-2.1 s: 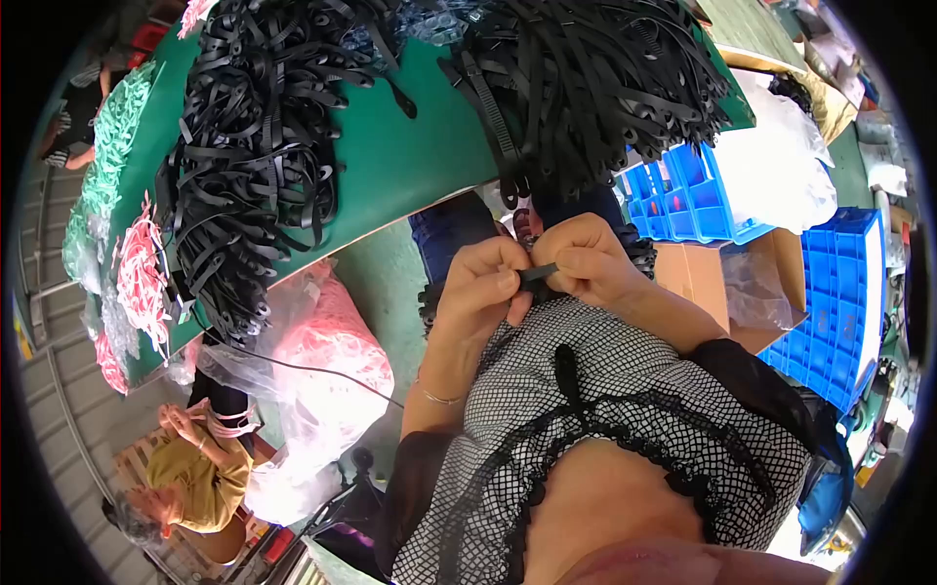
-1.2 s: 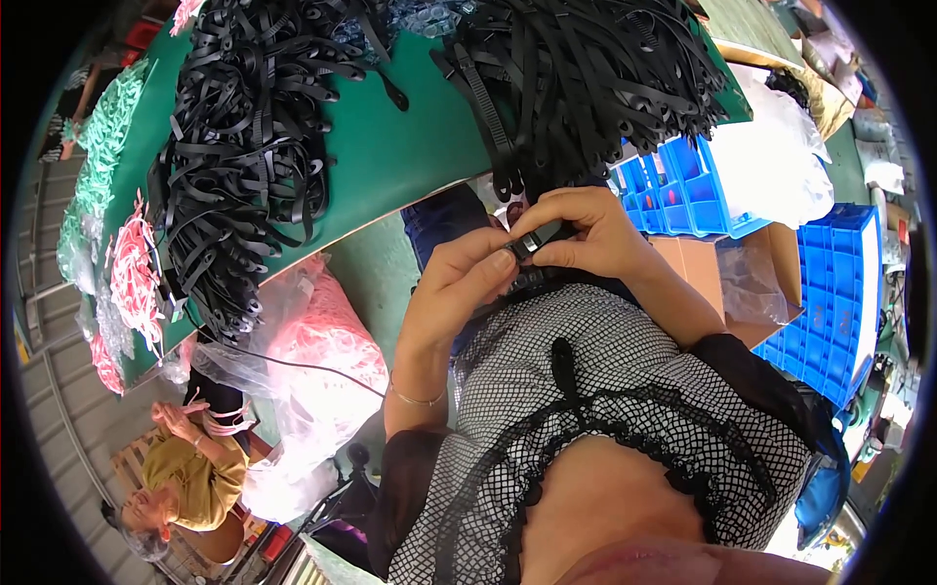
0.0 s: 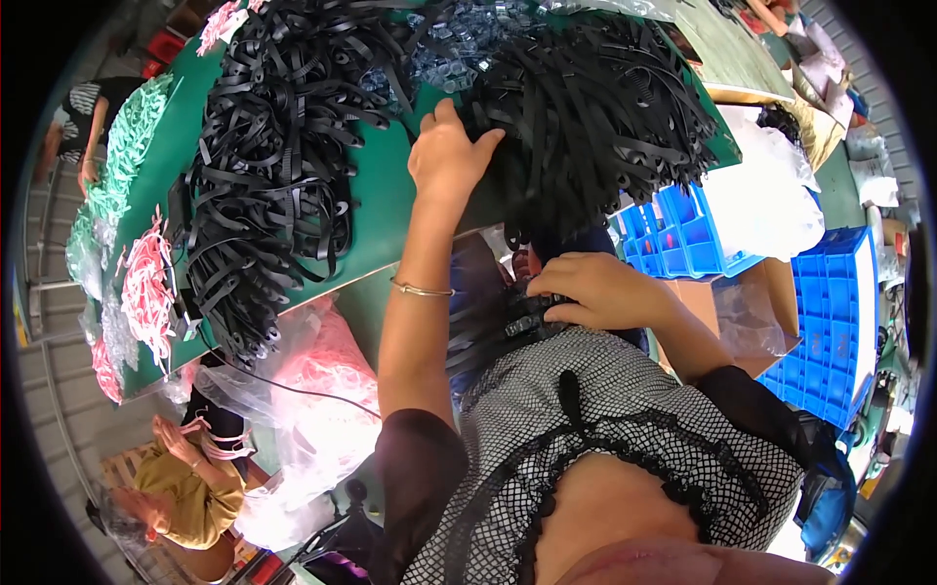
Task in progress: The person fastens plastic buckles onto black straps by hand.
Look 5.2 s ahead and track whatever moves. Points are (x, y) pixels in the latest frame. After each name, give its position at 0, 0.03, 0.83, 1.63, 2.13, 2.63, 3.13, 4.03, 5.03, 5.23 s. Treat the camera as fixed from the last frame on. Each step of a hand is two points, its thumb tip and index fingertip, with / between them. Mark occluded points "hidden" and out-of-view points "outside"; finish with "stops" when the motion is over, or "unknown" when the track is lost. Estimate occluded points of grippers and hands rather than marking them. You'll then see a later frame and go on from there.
black strap: hidden hidden (530, 144) (569, 189) (554, 217) (554, 242) (554, 243) (560, 248) (553, 285) (555, 262)
clear plastic buckle: hidden hidden hidden hidden (525, 225) (526, 247) (532, 255) (521, 276) stops
left hand: (490, 132)/(445, 104) (489, 132)/(446, 103) (506, 125)/(502, 97) (437, 97)/(437, 92) (488, 206)/(522, 218) (497, 229)/(532, 243) (505, 237)/(544, 249) (511, 266)/(519, 254) (516, 282)/(511, 265) (512, 285)/(501, 268)
right hand: (553, 317)/(541, 292) (553, 313)/(542, 288) (531, 147)/(506, 138) (574, 187)/(530, 178) (565, 227)/(541, 224) (557, 251)/(542, 250) (548, 254)/(542, 252) (546, 249)/(534, 250) (529, 284)/(521, 268) (538, 263)/(539, 260)

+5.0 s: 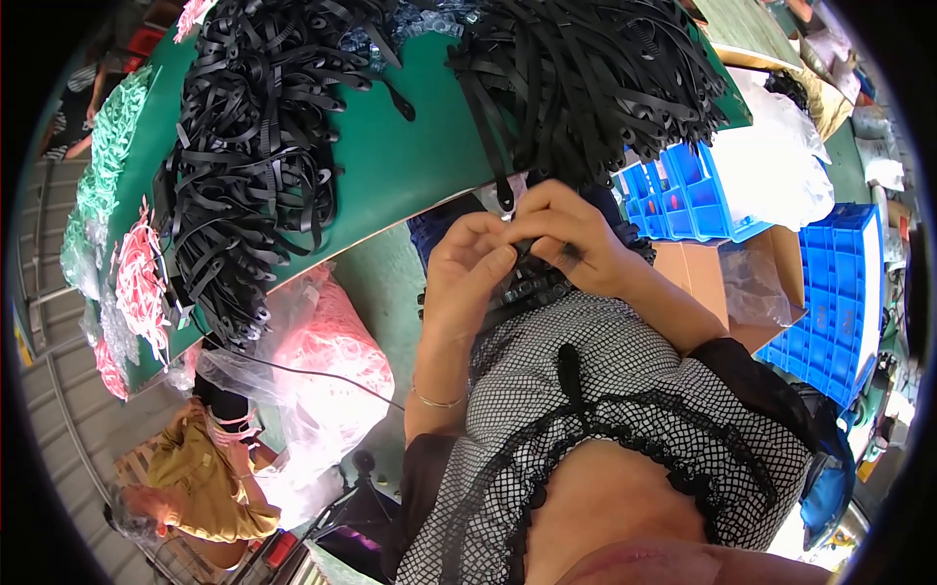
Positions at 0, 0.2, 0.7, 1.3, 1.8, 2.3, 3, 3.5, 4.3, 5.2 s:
black strap: (553, 250) (555, 225) (554, 268) (548, 248) (546, 233) (534, 238) (515, 244) (519, 233) (504, 239) (526, 249)
clear plastic buckle: (516, 241) (515, 241) (529, 280) (519, 254) (507, 234) hidden hidden hidden hidden hidden
clear plastic buckle: hidden hidden hidden hidden (469, 237) (495, 232) (476, 234) (491, 232) hidden hidden
left hand: (513, 247)/(507, 229) (508, 251)/(496, 233) (518, 278)/(524, 278) (510, 254)/(523, 254) (461, 244)/(483, 230) (515, 245)/(503, 225) (443, 226)/(478, 258) (463, 227)/(496, 259) (500, 247)/(502, 248) (502, 253)/(509, 246)
right hand: (527, 249)/(517, 232) (536, 227)/(537, 223) (544, 267)/(555, 283) (523, 266)/(515, 236) (523, 255)/(518, 225) (525, 233)/(513, 218) (526, 248)/(529, 235) (529, 237)/(532, 226) (514, 244)/(517, 236) (520, 270)/(514, 245)

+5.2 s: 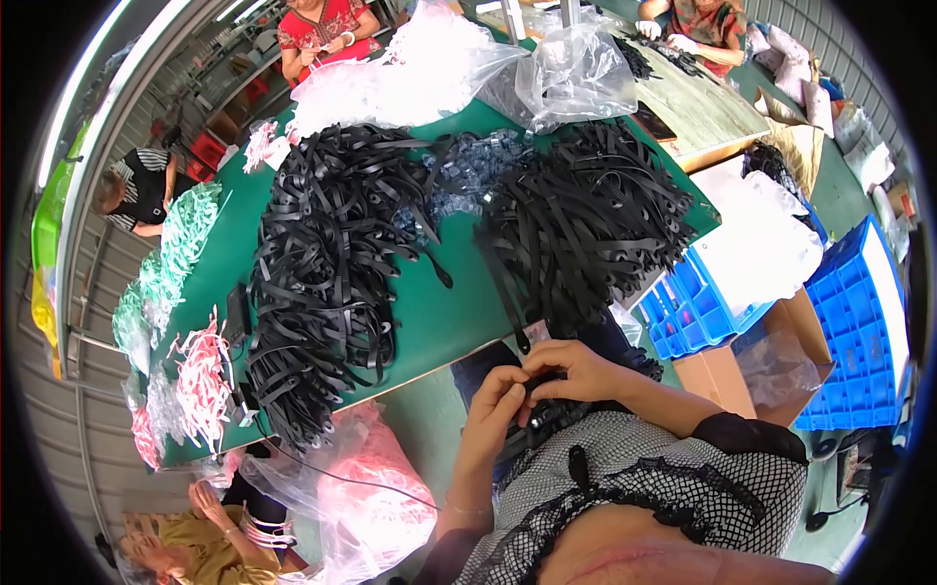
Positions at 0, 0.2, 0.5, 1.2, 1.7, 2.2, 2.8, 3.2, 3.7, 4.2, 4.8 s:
black strap: (539, 382) (541, 387) (541, 386) (541, 401) (544, 422) (547, 385) (574, 390) hidden hidden hidden hidden
left hand: (520, 386)/(526, 381) (519, 386)/(521, 391) (523, 386)/(519, 394) (538, 403)/(534, 402) (523, 416)/(534, 420) (523, 393)/(537, 397) (515, 440)/(519, 425) (497, 430)/(493, 415) (520, 268)/(518, 260) (478, 218)/(472, 204) (462, 225)/(457, 218)
right hand: (535, 398)/(529, 380) (540, 400)/(533, 382) (536, 397)/(530, 377) (539, 393)/(548, 398) (554, 406)/(566, 415) (541, 405)/(528, 382) (603, 389)/(596, 369) (589, 383)/(585, 371) (543, 214)/(553, 193) (556, 210)/(567, 200) (573, 226)/(560, 231)

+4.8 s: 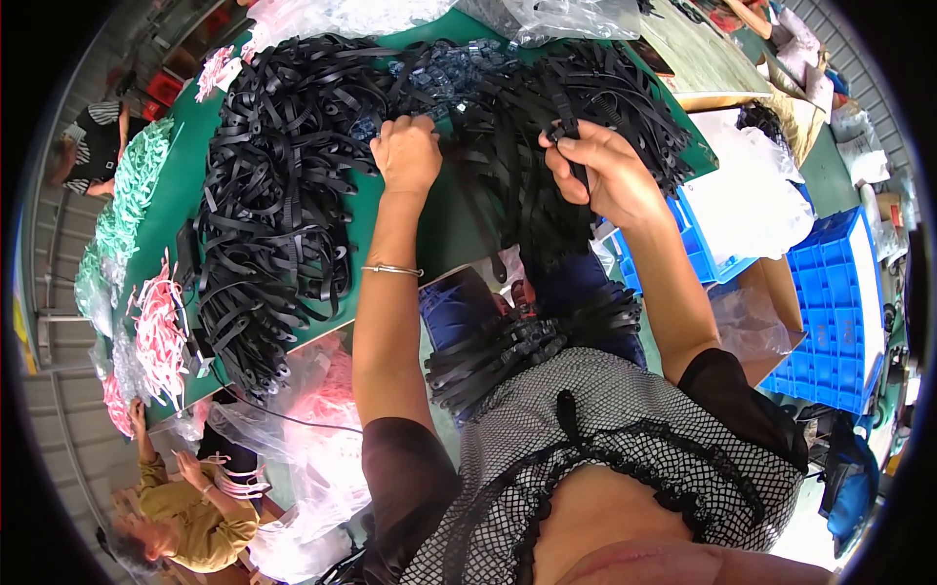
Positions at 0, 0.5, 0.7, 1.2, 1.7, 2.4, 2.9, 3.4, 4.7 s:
black strap: (571, 154) (539, 246) (535, 265) (529, 282) (527, 275) (525, 277) (538, 290) (539, 295) (537, 285)
clear plastic buckle: hidden hidden hidden (498, 283) (512, 296) (509, 299) (509, 293) (501, 303) hidden
left hand: (430, 135)/(424, 127) (482, 239)/(499, 227) (515, 272)/(516, 249) (476, 275)/(495, 275) (495, 293)/(503, 285) (491, 296)/(499, 287) (493, 306)/(495, 289) (489, 308)/(493, 302) (520, 324)/(509, 318)
right hand: (567, 138)/(549, 143) (551, 245)/(535, 245) (538, 265)/(526, 265) (531, 283)/(522, 287) (522, 288)/(515, 290) (519, 296)/(513, 289) (528, 296)/(532, 300) (511, 327)/(508, 301) (519, 307)/(529, 315)

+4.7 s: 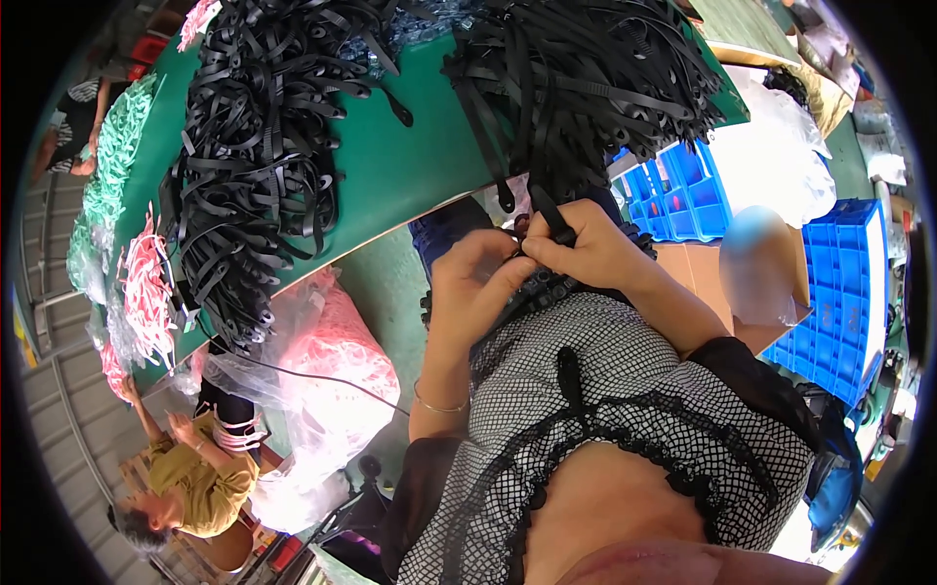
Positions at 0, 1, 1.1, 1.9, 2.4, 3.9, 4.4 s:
black strap: (550, 219) (547, 228) (554, 226) (517, 225) (516, 252) stops
clear plastic buckle: hidden hidden hidden (451, 226) (498, 248) (493, 259) (504, 250)
left hand: (529, 264)/(517, 255) (500, 249)/(517, 260) (499, 249)/(516, 260) (432, 233)/(469, 251) (476, 252)/(500, 275) (471, 254)/(495, 287) (490, 255)/(505, 265)
right hand: (529, 244)/(540, 254) (527, 262)/(516, 234) (527, 261)/(517, 233) (528, 236)/(521, 230) (518, 241)/(513, 254) stops

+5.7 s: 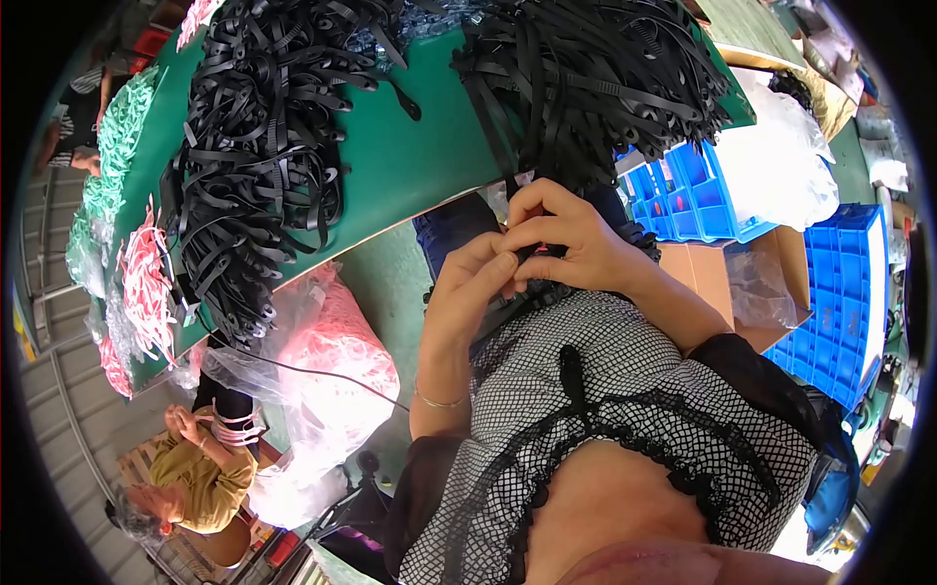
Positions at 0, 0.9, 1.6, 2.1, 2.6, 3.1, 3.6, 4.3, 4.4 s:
black strap: (539, 252) (542, 305) (543, 250) (539, 274) hidden hidden hidden hidden hidden
black strap: hidden hidden hidden hidden hidden (527, 25) (572, 43) (637, 58) (599, 124)
clear plastic buckle: hidden hidden hidden hidden hidden hidden hidden (507, 128) (527, 167)
left hand: (508, 253)/(515, 251) (514, 303)/(525, 309) (510, 265)/(533, 265) (482, 322)/(486, 307) (490, 311)/(484, 287) (491, 125)/(486, 112) (438, 38)/(429, 29) (478, 121)/(510, 125) (489, 147)/(534, 164)
right hand: (520, 263)/(513, 239) (560, 290)/(572, 301) (540, 264)/(530, 241) (605, 268)/(599, 246) (548, 54)/(568, 45) (532, 30)/(543, 20) outside (637, 102)/(596, 78) (602, 147)/(577, 110)

